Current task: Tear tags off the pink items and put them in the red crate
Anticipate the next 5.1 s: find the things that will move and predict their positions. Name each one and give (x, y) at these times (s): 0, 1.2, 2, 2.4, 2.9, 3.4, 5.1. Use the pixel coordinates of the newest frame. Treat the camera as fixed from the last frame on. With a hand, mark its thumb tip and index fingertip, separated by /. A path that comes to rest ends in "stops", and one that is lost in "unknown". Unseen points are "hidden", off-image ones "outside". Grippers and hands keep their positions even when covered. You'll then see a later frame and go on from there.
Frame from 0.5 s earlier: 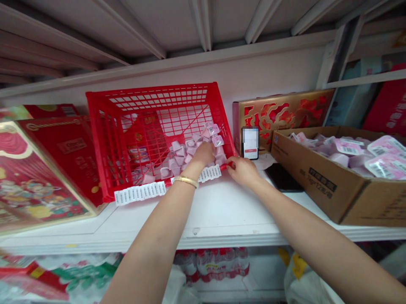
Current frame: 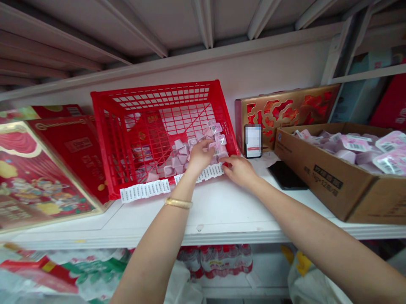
pink jelly cup: (206, 148) (225, 158) (226, 160) (226, 161) (227, 162) (227, 163) hidden
left hand: (213, 149)/(215, 143) (227, 158)/(228, 150) (227, 156)/(229, 151) (227, 156)/(231, 153) (228, 156)/(231, 155) (228, 157)/(232, 155) (196, 165)/(194, 165)
right hand: (224, 166)/(219, 161) (231, 152)/(234, 152) (230, 153)/(232, 150) (229, 155)/(233, 155) (231, 156)/(233, 155) (229, 157)/(233, 156) (222, 166)/(218, 166)

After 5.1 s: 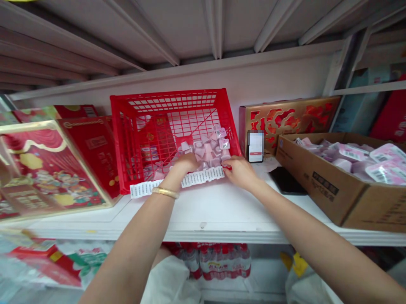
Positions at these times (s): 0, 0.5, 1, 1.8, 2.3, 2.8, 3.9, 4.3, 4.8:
pink jelly cup: hidden hidden (223, 144) (230, 157) (229, 161) (231, 161) (231, 164) (232, 164) (247, 152)
small white label: hidden hidden (231, 165) (243, 148) (235, 155) (234, 156) (232, 157) (232, 157) (248, 145)
left hand: (201, 166)/(198, 166) (198, 162)/(198, 159) (219, 144)/(219, 144) (233, 157)/(231, 153) (232, 162)/(233, 155) (236, 162)/(235, 155) (233, 160)/(236, 157) (232, 159)/(237, 157) (245, 150)/(244, 143)
right hand: (226, 168)/(221, 168) (224, 169)/(221, 168) (234, 164)/(234, 164) (247, 150)/(250, 149) (240, 155)/(243, 154) (239, 156)/(242, 156) (235, 159)/(240, 160) (236, 157)/(240, 159) (248, 147)/(255, 148)

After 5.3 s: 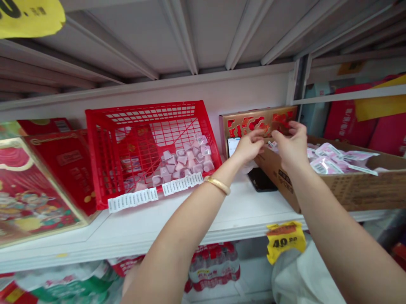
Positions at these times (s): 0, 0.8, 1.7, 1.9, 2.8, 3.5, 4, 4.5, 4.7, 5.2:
pink jelly cup: hidden hidden (198, 157) (201, 163) (206, 168) (206, 169) (207, 170) (208, 167) (216, 160) hidden
small white label: hidden hidden (212, 165) (218, 152) (207, 163) (206, 163) (207, 164) (208, 162) (215, 154) hidden
left hand: (266, 140)/(267, 129) (187, 162)/(184, 157) (200, 160)/(196, 154) (202, 161)/(201, 156) (210, 168)/(209, 161) (207, 165)/(209, 161) (207, 165)/(210, 162) (208, 164)/(209, 160) (215, 158)/(217, 153) (267, 139)/(267, 130)

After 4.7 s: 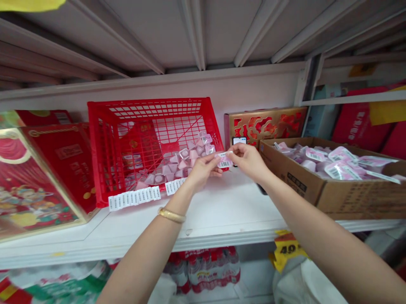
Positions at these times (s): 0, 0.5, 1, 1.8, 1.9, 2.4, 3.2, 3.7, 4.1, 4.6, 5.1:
pink jelly cup: hidden hidden hidden (188, 148) (196, 151) (205, 161) (205, 165) (209, 165) stops
small white label: hidden hidden hidden hidden hidden (216, 168) (218, 154) (215, 158) (212, 160) stops
left hand: (223, 157)/(224, 153) (278, 140)/(277, 130) (185, 158)/(184, 150) (190, 150)/(189, 143) (197, 151)/(195, 144) (209, 162)/(207, 154) (213, 164)/(205, 161) (213, 165)/(211, 160) (211, 165)/(213, 159) (213, 162)/(214, 159) (214, 162)/(215, 159)
right hand: (225, 154)/(228, 154) (286, 125)/(291, 113) (218, 168)/(214, 165) (205, 176)/(202, 175) (205, 176)/(202, 175) (217, 167)/(217, 167) (221, 156)/(225, 156) (218, 159)/(222, 159) (217, 160)/(221, 161) stops

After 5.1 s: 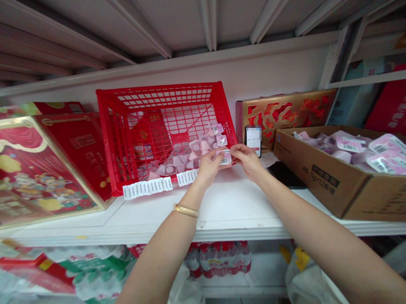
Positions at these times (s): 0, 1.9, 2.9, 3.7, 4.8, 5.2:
pink jelly cup: hidden hidden hidden (200, 143) (224, 157) (224, 157)
small white label: hidden hidden hidden (212, 170) (227, 150) (222, 152)
left hand: (227, 151)/(228, 148) (306, 111)/(303, 103) (198, 159)/(195, 157) (202, 152)/(198, 139) (227, 158)/(225, 150) (226, 154)/(224, 151)

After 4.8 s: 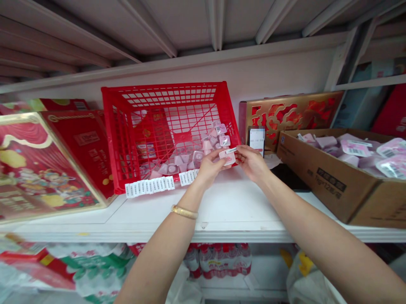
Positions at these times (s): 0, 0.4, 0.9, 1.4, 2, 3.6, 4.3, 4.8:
pink jelly cup: (227, 157) (227, 158) (227, 159) (228, 160) (228, 160) (229, 156) (353, 107) hidden
left hand: (231, 159)/(228, 150) (229, 155)/(227, 151) (228, 154)/(226, 151) (228, 154)/(228, 152) (228, 154)/(228, 153) (229, 153)/(228, 150) (338, 113)/(328, 96) (235, 142)/(240, 135)
right hand: (236, 148)/(239, 148) (233, 149)/(236, 151) (233, 149)/(232, 148) (230, 153)/(233, 155) (231, 151)/(233, 153) (229, 150)/(233, 150) (353, 101)/(379, 93) (267, 138)/(264, 137)

